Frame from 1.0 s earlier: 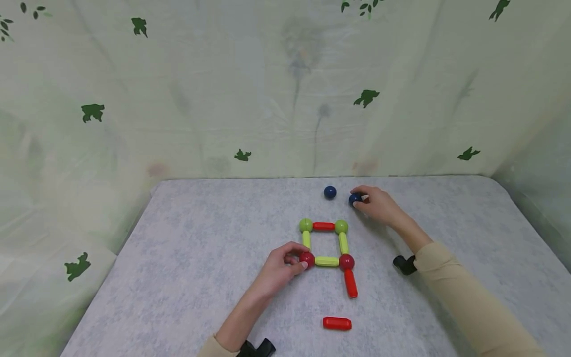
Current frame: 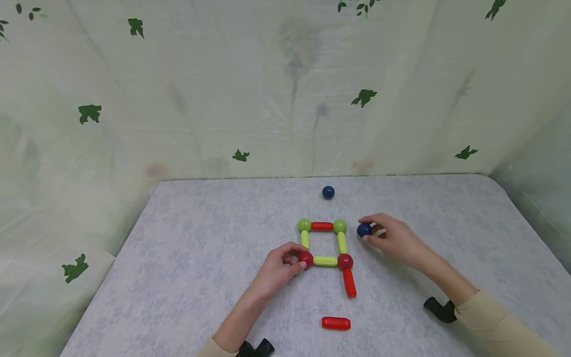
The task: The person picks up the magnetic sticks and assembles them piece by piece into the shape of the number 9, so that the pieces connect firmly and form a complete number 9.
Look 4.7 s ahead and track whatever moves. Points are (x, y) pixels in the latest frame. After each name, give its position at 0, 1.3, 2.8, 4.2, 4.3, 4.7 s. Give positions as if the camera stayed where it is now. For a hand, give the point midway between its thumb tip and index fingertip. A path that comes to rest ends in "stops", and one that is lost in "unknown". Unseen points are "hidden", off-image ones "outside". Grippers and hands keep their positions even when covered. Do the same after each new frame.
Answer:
dark blue magnetic ball: (364, 230) (363, 306) (354, 307) stops
red magnetic stick: (335, 323) (335, 323) (335, 323) (331, 305) stops
left hand: (298, 256) (299, 256) (306, 263) (324, 310) (324, 309) (316, 298)
right hand: (354, 231) (350, 308) (340, 307) stops

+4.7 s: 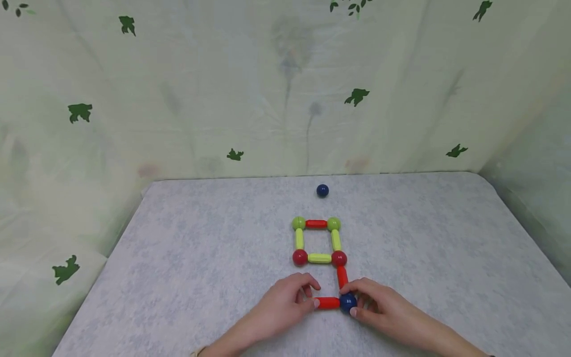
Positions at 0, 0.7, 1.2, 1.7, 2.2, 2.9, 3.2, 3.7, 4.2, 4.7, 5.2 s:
dark blue magnetic ball: (322, 190) (322, 190) (322, 190) (322, 190) (317, 196) (296, 200) (293, 207) (278, 248) (286, 288) (298, 306) (302, 303)
left hand: (311, 296) (279, 220) (294, 202) (311, 190) (314, 197) (293, 199) (290, 207) (276, 249) (284, 290) (295, 306) (299, 304)

